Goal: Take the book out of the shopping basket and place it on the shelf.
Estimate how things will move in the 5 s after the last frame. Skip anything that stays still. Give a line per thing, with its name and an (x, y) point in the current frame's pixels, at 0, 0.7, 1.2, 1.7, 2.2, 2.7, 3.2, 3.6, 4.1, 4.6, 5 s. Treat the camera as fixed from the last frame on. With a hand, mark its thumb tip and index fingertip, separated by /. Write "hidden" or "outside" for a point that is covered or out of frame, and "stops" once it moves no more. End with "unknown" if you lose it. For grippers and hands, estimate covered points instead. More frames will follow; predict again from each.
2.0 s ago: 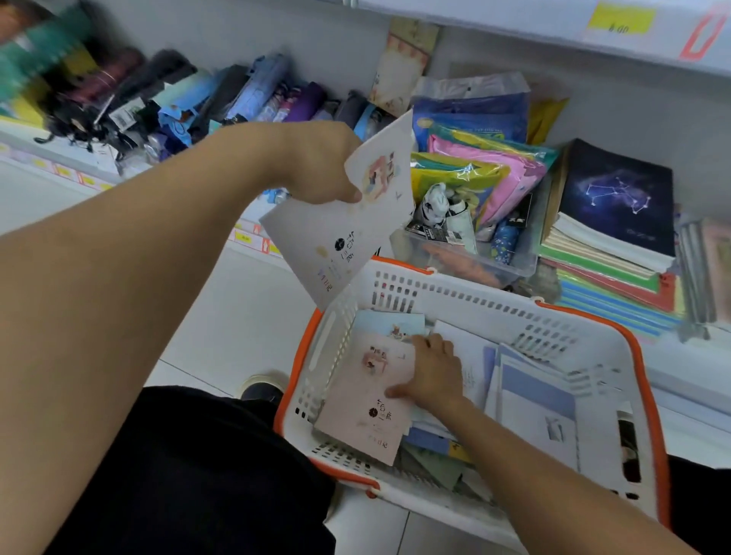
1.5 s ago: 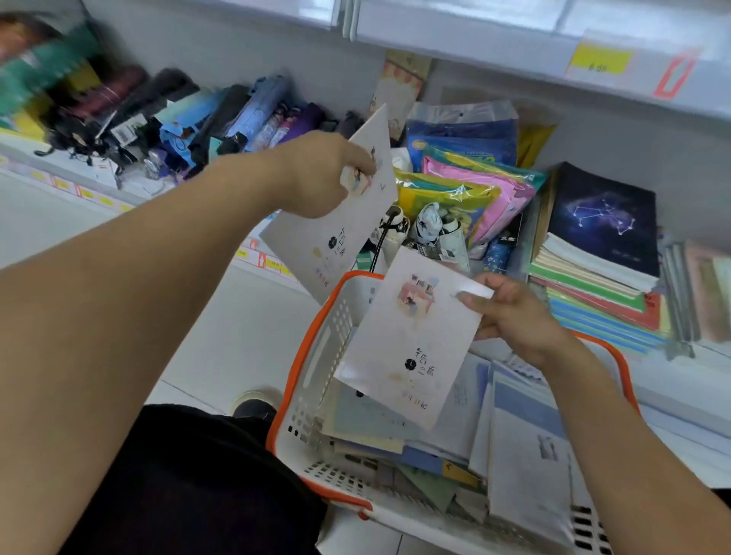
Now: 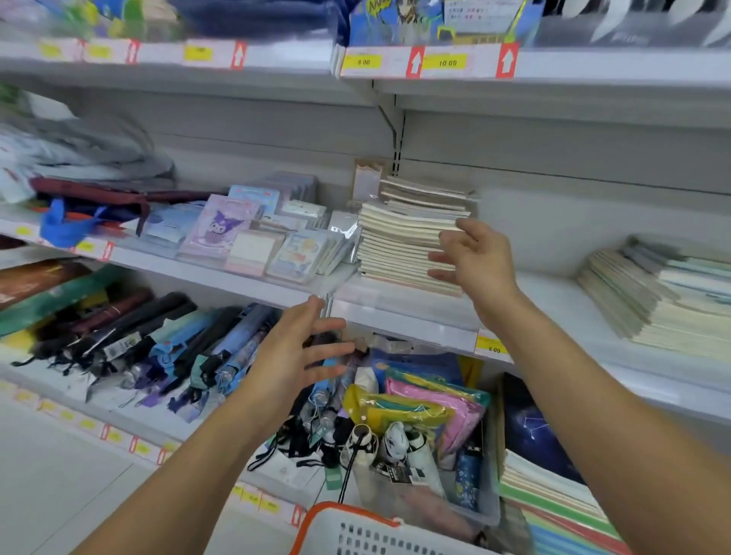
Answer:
light blue illustrated notebook: hidden outside outside (302, 497) (289, 502) (286, 481) (390, 321) (399, 204) (423, 190) hidden hidden
cream illustrated notebook: outside outside outside outside outside outside (368, 425) (400, 275) (423, 185) hidden hidden
left hand: (316, 300)/(331, 303) (353, 488)/(342, 482) (354, 492)/(346, 479) (328, 474)/(338, 434) (317, 466)/(353, 413) (314, 448)/(336, 430) (354, 366)/(350, 311) (312, 275)/(319, 266) (331, 316)/(345, 329) (351, 484)/(340, 479) (349, 502)/(335, 476)
right hand: (448, 238)/(456, 222) outside outside outside outside outside (423, 365)/(454, 343) (437, 308)/(421, 302) (482, 201)/(485, 200) outside outside

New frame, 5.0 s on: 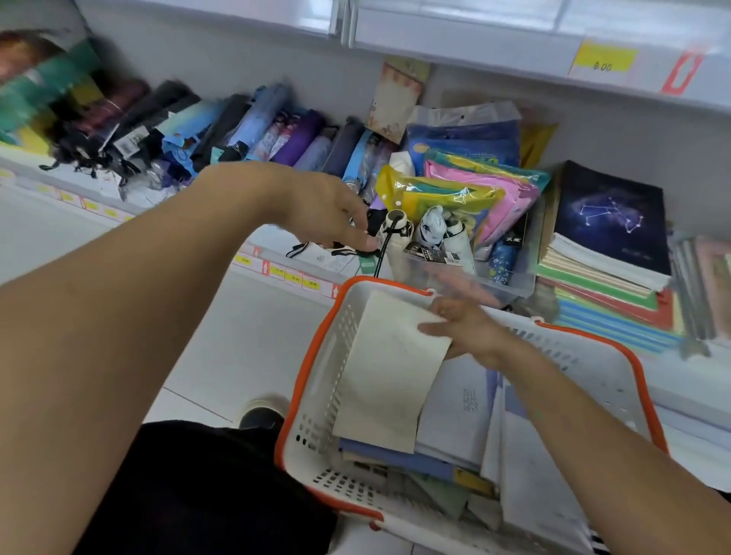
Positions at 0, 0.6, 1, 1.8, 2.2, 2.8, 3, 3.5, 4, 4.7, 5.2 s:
plain cream notebook: (392, 368) (369, 299) (293, 276) (287, 259) (294, 213) hidden outside hidden hidden hidden hidden
plain cream notebook: hidden (379, 414) (378, 391) (399, 321) (412, 136) hidden hidden hidden hidden hidden hidden
white notebook with blue band: (531, 475) (531, 475) (531, 475) (531, 475) (531, 475) (531, 475) (531, 475) (531, 475) (640, 504) (532, 355) (546, 337)
white notebook: hidden hidden hidden hidden hidden hidden hidden hidden hidden (546, 464) (548, 386)
left hand: (386, 249)/(369, 235) (416, 210)/(399, 244) (320, 220)/(335, 184) (313, 197)/(345, 193) (392, 143)/(397, 139) outside outside (514, 244)/(501, 259) (533, 434)/(506, 417) (472, 302)/(467, 272) (488, 290)/(510, 203)
right hand: (419, 329)/(430, 324) (414, 239)/(404, 236) (393, 404)/(408, 343) (451, 284)/(459, 273) (470, 131)/(483, 121) outside outside (501, 376)/(509, 327) (521, 466)/(543, 384) (522, 459)/(518, 375) (549, 361)/(576, 341)

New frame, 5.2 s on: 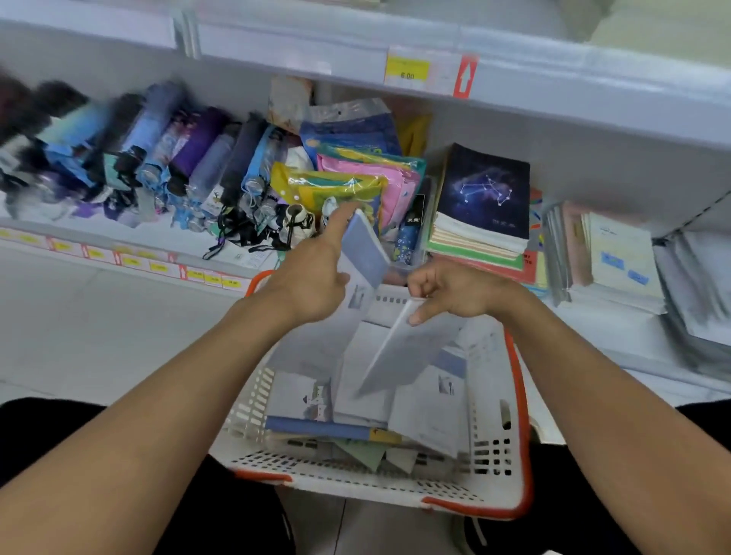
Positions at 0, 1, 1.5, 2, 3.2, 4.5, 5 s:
white notebook with blue band: (337, 309) outside outside hidden hidden hidden hidden
white notebook: (411, 346) outside outside hidden hidden hidden hidden
white notebook with blue band: (434, 406) (434, 406) (434, 406) (430, 401) (341, 331) (311, 77) outside
white and lilac photo-cover notebook: hidden hidden hidden hidden (431, 395) (319, 194) (213, 11)
left hand: (348, 273)/(354, 198) outside (315, 189)/(312, 211) (391, 348)/(385, 331) (343, 294)/(341, 281) (306, 195)/(279, 106) (185, 8)/outside
right hand: (412, 325)/(428, 305) outside (353, 231)/(350, 229) (391, 373)/(420, 328) (382, 278)/(382, 300) (354, 187)/(388, 162) (290, 80)/(285, 30)

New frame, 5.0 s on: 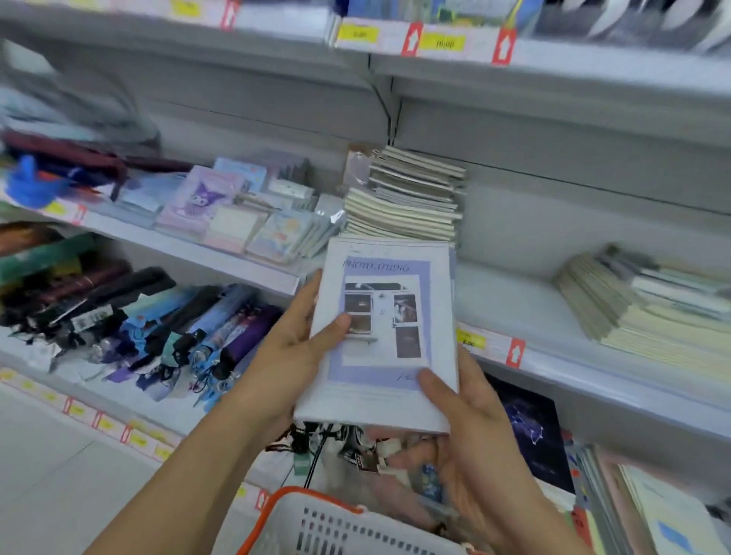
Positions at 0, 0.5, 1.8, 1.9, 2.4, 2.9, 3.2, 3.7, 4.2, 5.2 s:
white notebook with blue band: (388, 239) (422, 157) hidden hidden hidden hidden hidden hidden hidden hidden
white and lilac photo-cover notebook: (383, 332) (422, 152) hidden hidden hidden hidden hidden hidden hidden hidden
purple notebook: hidden hidden (406, 495) (393, 496) (404, 227) (428, 143) (444, 175) hidden hidden hidden
white notebook with green landscape: outside outside outside outside outside outside outside outside outside (404, 534)
left hand: (346, 310)/(339, 263) (322, 266)/(349, 270) (429, 538)/(424, 480) (389, 456)/(399, 432) (288, 256)/(311, 248) (333, 288)/(357, 292) (409, 418)/(398, 428) outside/(390, 551) outside (418, 481)/(412, 456)
right hand: (415, 369)/(412, 332) (455, 148)/(449, 149) (408, 459)/(404, 433) (408, 427)/(400, 399) (439, 290)/(436, 280) (461, 163)/(458, 160) (375, 547)/(377, 508) outside outside (473, 480)/(427, 474)

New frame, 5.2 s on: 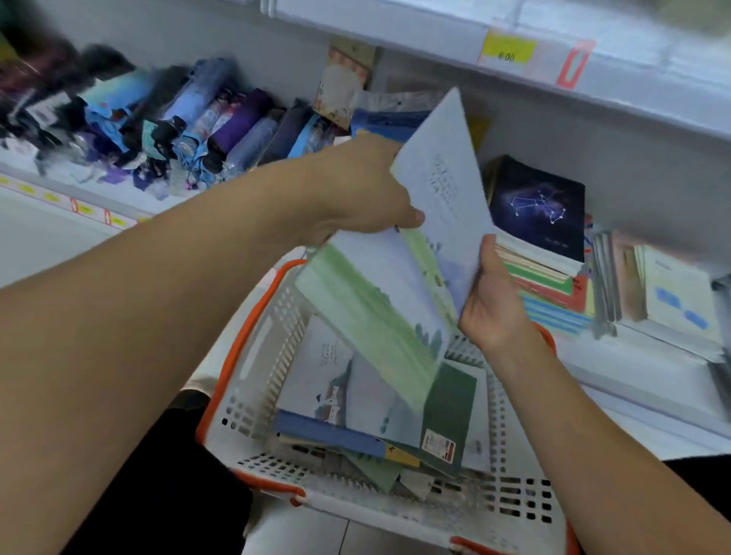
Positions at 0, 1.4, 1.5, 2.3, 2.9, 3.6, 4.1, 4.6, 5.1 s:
white notebook with green landscape: (400, 257) (295, 227) (304, 239) (352, 264) (374, 281) (372, 291) hidden outside outside
white notebook with blue lake landscape: (337, 383) (360, 177) (352, 182) (387, 154) (436, 224) (311, 196) outside outside outside
left hand: (420, 216)/(415, 196) (308, 141)/(324, 153) (306, 110)/(325, 156) (361, 168)/(399, 190) (345, 255)/(362, 253) (300, 204)/(300, 190) outside outside outside
right hand: (483, 235)/(433, 229) (369, 263)/(354, 247) (372, 267)/(354, 255) (378, 253)/(389, 238) (471, 217)/(469, 210) (389, 247)/(396, 241) outside outside/(719, 4) (685, 29)/outside

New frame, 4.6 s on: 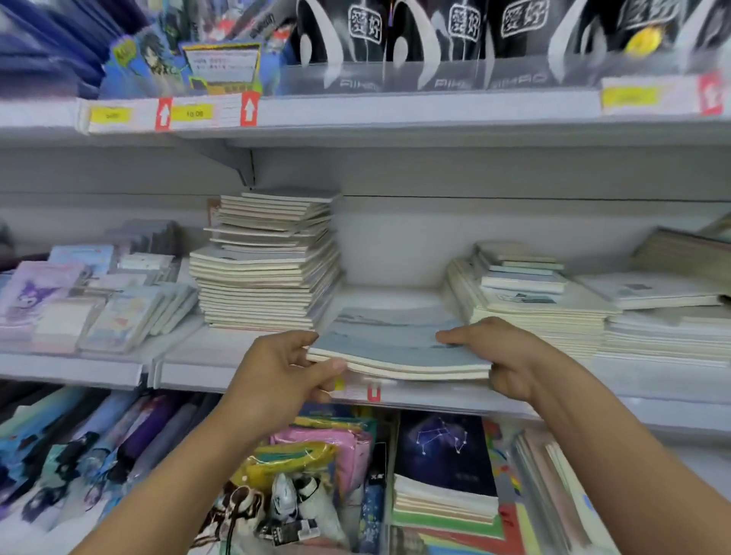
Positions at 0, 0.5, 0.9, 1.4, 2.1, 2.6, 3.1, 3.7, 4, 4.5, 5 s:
white notebook with green landscape: (400, 371) (390, 344) (393, 336) hidden hidden hidden hidden hidden hidden hidden hidden
white notebook with blue lake landscape: (397, 340) (389, 316) (390, 308) (396, 307) stops
green and white DREAM notebook: outside outside outside outside outside outside outside outside outside (100, 358) (359, 316)
blue and yellow astronaut notebook: outside outside outside outside outside outside outside outside outside outside (357, 346)
left hand: (339, 368)/(320, 338) (345, 335)/(328, 339) (352, 329)/(344, 319) outside outside outside outside/(186, 535) (108, 456)/(98, 511) (127, 507)/(142, 478) (145, 413)/(157, 377) (331, 357)/(314, 357)
right hand: (436, 338)/(439, 343) (440, 342)/(454, 335) (432, 338)/(439, 344) outside outside outside outside (345, 493)/(339, 490) outside (299, 478)/(281, 446) (401, 343)/(410, 343)

